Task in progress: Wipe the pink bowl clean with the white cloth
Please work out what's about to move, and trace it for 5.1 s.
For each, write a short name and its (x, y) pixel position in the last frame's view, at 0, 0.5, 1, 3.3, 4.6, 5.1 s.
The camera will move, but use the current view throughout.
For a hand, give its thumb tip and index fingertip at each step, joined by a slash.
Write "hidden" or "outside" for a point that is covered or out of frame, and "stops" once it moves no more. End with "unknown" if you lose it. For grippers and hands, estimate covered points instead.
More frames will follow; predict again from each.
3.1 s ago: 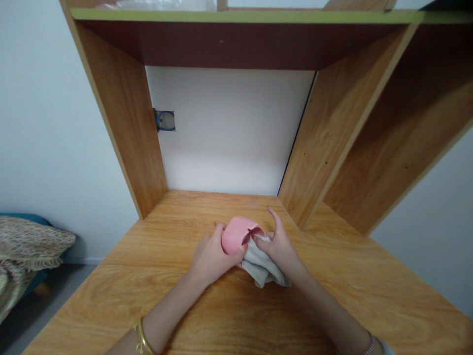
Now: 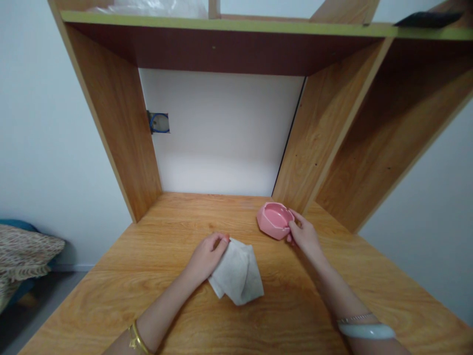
white cloth: (237, 271) (237, 271) (237, 271) (251, 260) (250, 254) (229, 257)
left hand: (229, 239)/(230, 246) (222, 241)/(227, 243) (216, 246)/(215, 245) (211, 235)/(211, 225) (240, 272)/(251, 264) (198, 233)/(199, 241)
right hand: (288, 220)/(287, 210) (290, 221)/(290, 213) (290, 219)/(291, 212) (289, 255)/(296, 252) (257, 223)/(262, 226) (208, 238)/(210, 244)

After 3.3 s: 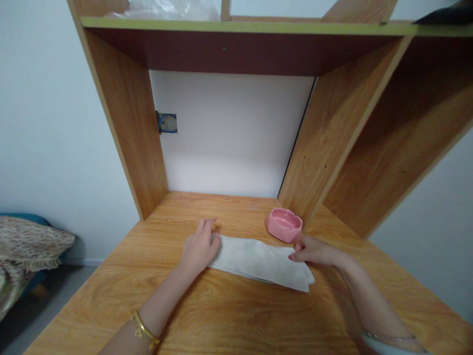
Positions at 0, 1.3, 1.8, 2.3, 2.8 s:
white cloth: (257, 261) (257, 255) (234, 257) (239, 254) (274, 258)
left hand: (216, 236)/(216, 226) (246, 273)/(257, 265) (203, 233)/(204, 241) (217, 242)/(219, 248) (217, 242)/(218, 250)
right hand: (295, 258)/(302, 255) (263, 224)/(268, 228) (213, 238)/(215, 244) (251, 236)/(266, 249) (286, 256)/(302, 258)

